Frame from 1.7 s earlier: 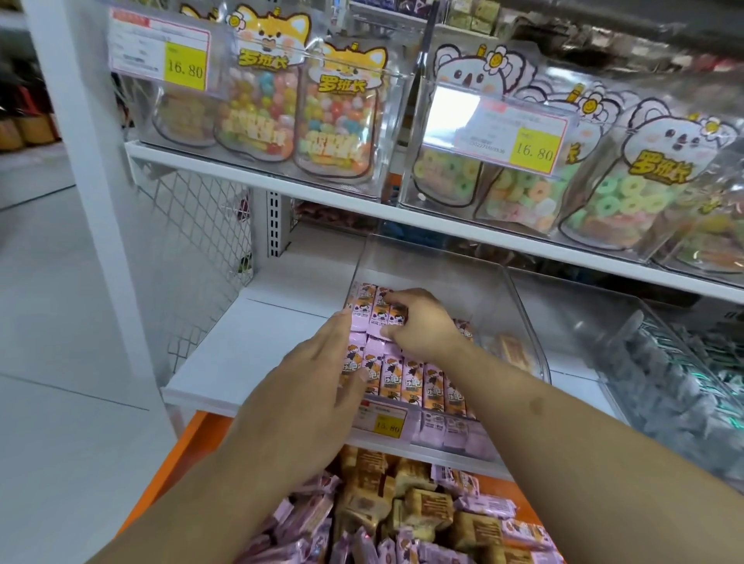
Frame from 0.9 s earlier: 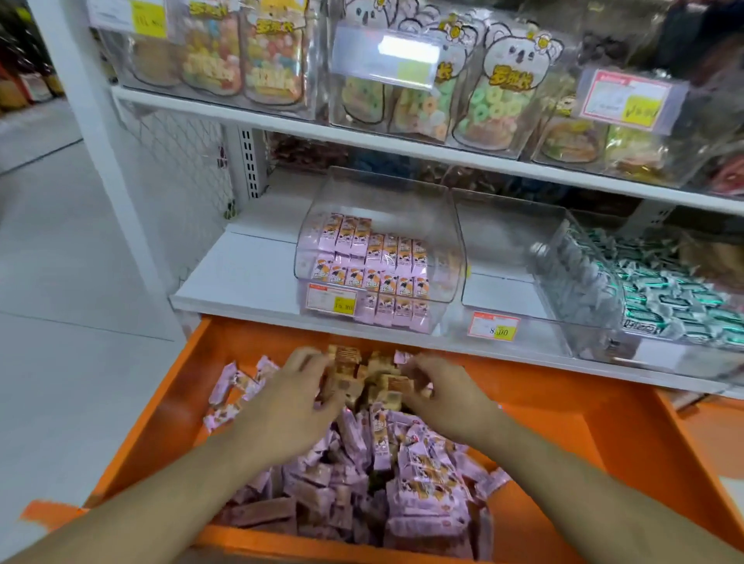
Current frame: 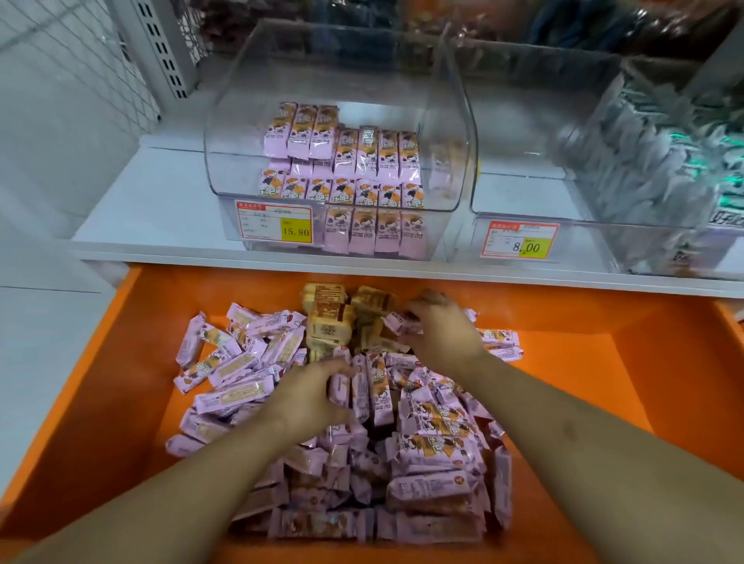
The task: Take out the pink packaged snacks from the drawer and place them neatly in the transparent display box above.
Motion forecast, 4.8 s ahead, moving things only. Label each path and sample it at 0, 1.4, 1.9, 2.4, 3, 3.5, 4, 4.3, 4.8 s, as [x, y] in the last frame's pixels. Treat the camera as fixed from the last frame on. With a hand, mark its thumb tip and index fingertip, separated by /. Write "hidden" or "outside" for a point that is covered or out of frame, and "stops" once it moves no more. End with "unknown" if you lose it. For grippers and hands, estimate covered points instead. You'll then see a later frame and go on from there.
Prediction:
pair of pink snack packets: [401, 324] [402, 256] [404, 274] [406, 288] [386, 247] [370, 237] [383, 240] [368, 135] [359, 141]
left hand: [358, 421]/[358, 373] [352, 287]/[357, 183] [443, 309]/[410, 221] [393, 331]/[390, 272] [382, 298]/[372, 243] [363, 296]/[381, 249] [376, 271]/[382, 254] [289, 156]/[285, 120] [280, 217]/[277, 156]
right hand: [399, 338]/[400, 314] [458, 284]/[446, 241] [470, 287]/[439, 177] [418, 308]/[400, 251] [357, 322]/[398, 171] [333, 321]/[377, 147] [344, 309]/[384, 161] [331, 168]/[373, 77] [351, 167]/[355, 117]

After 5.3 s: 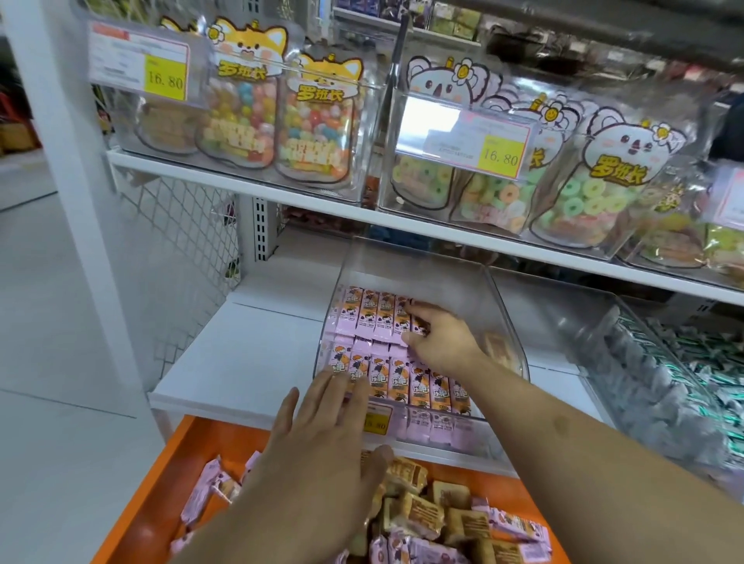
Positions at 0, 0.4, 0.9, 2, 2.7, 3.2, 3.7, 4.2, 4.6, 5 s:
pair of pink snack packets: hidden hidden hidden outside [534, 540] [522, 518] [518, 524] outside [524, 546] [543, 548]
left hand: [392, 435]/[373, 363] [388, 438]/[372, 361] outside/[426, 542] outside/[450, 554] [492, 519]/[502, 527] [478, 512]/[459, 469] [485, 528]/[458, 463] outside/[510, 528] outside/[530, 535] outside/[531, 456]
right hand: [404, 331]/[408, 300] [416, 339]/[411, 303] outside/[470, 553] outside outside outside/[596, 545] outside/[580, 546] outside/[566, 539] outside/[547, 490] [548, 519]/[542, 479]

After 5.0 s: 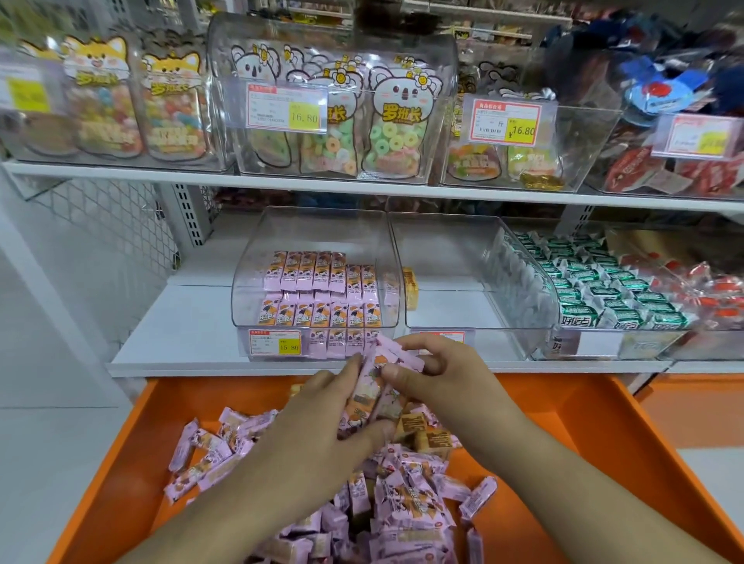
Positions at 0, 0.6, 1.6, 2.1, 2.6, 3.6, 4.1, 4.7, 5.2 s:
pair of pink snack packets: [378, 384] [388, 398] [363, 273] stops
pair of pink snack packets: hidden hidden hidden hidden hidden hidden [372, 474] [379, 441] [399, 418]
left hand: [400, 414]/[367, 329] [391, 475]/[405, 369] [367, 296]/[368, 270] [378, 299]/[372, 265] [369, 279]/[369, 251] [372, 496]/[362, 454] [365, 504]/[363, 441] [372, 489]/[367, 411] [395, 473]/[392, 376]
right hand: [383, 367]/[389, 348] [385, 356]/[391, 357] [432, 292]/[427, 283] [424, 313]/[417, 293] [427, 318]/[420, 298] [424, 469]/[405, 442] [414, 472]/[398, 451] [399, 426]/[400, 422] [415, 383]/[413, 362]

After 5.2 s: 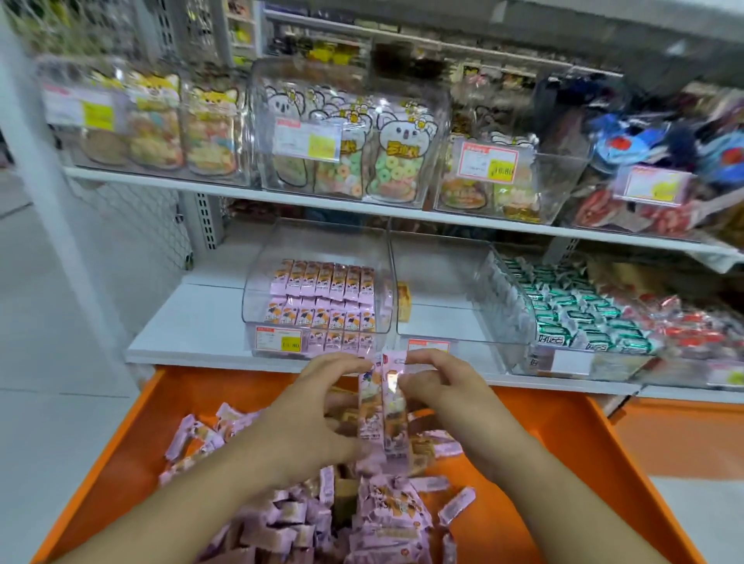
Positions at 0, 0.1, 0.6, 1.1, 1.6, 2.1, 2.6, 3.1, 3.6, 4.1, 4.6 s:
pair of pink snack packets: [382, 407] [376, 396] [342, 350] [300, 268] [281, 298] [273, 307] [282, 309] stops
pair of pink snack packets: hidden hidden hidden hidden hidden hidden hidden hidden [380, 500] [390, 475] [396, 440]
pink snack packet: hidden hidden hidden hidden hidden hidden hidden hidden [330, 461] [347, 451] [359, 394]
left hand: [375, 452]/[379, 369] [367, 438]/[375, 354] [335, 390]/[338, 301] [254, 320]/[241, 248] [244, 338]/[248, 272] [247, 332]/[251, 276] [276, 341]/[273, 282] [358, 480]/[355, 436] [339, 490]/[343, 471] [351, 466]/[338, 437] [356, 418]/[353, 407]
right hand: [399, 377]/[398, 360] [391, 374]/[393, 354] [337, 330]/[345, 313] [301, 260]/[309, 250] [269, 300]/[282, 274] [271, 322]/[270, 288] [307, 322]/[306, 297] [390, 485]/[393, 459] [387, 524]/[391, 480] [389, 500]/[408, 465] [404, 468]/[410, 419]

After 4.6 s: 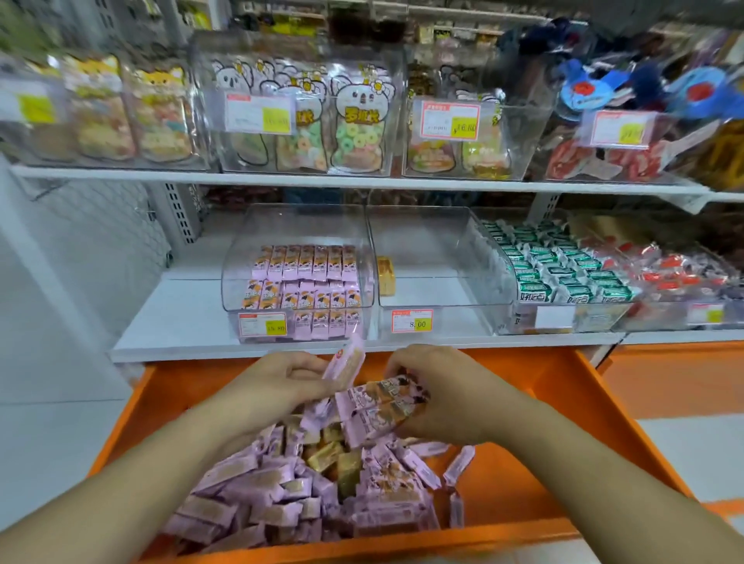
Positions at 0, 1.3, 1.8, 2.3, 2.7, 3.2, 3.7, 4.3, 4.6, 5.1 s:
pair of pink snack packets: [382, 407] [346, 361] [337, 319] [322, 286] [297, 278] [292, 292] stops
pink snack packet: [343, 366] [313, 347] [303, 316] [259, 287] [238, 271] [240, 271] [299, 289] [319, 280] [317, 298] [319, 297]
left hand: [341, 390]/[338, 380] [328, 356]/[331, 345] [328, 316]/[313, 300] [279, 289]/[272, 286] [253, 280]/[254, 274] [254, 281]/[254, 274] [306, 282]/[307, 283] [320, 278]/[318, 252] [320, 294]/[326, 279] [321, 289]/[323, 275]
right hand: [391, 431]/[394, 385] [360, 367]/[346, 295] [312, 364]/[335, 277] [298, 320]/[319, 249] [284, 306]/[298, 255] [285, 308]/[287, 274] [298, 266]/[294, 253] [360, 260]/[352, 242] [360, 265]/[352, 250] [366, 266]/[357, 246]

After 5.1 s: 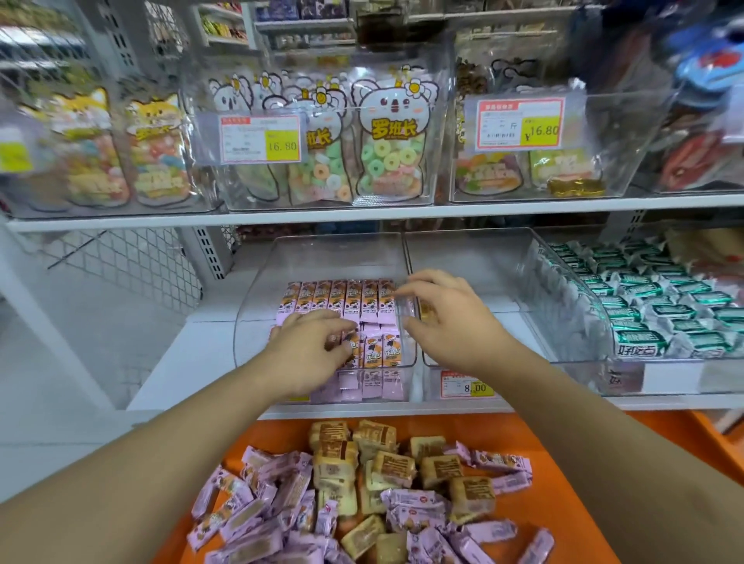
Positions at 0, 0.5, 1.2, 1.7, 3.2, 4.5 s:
pair of pink snack packets: hidden hidden [444, 528] [446, 501] [386, 446] [379, 337]
left hand: [351, 342]/[355, 322] [434, 489]/[441, 466] [437, 537]/[436, 531] [423, 473]/[412, 477] [383, 471]/[374, 417] [378, 343]/[365, 300]
right hand: [406, 315]/[395, 289] [494, 494]/[493, 483] [461, 553]/[461, 536] [456, 483]/[460, 486] [379, 425]/[357, 387] [395, 316]/[390, 305]

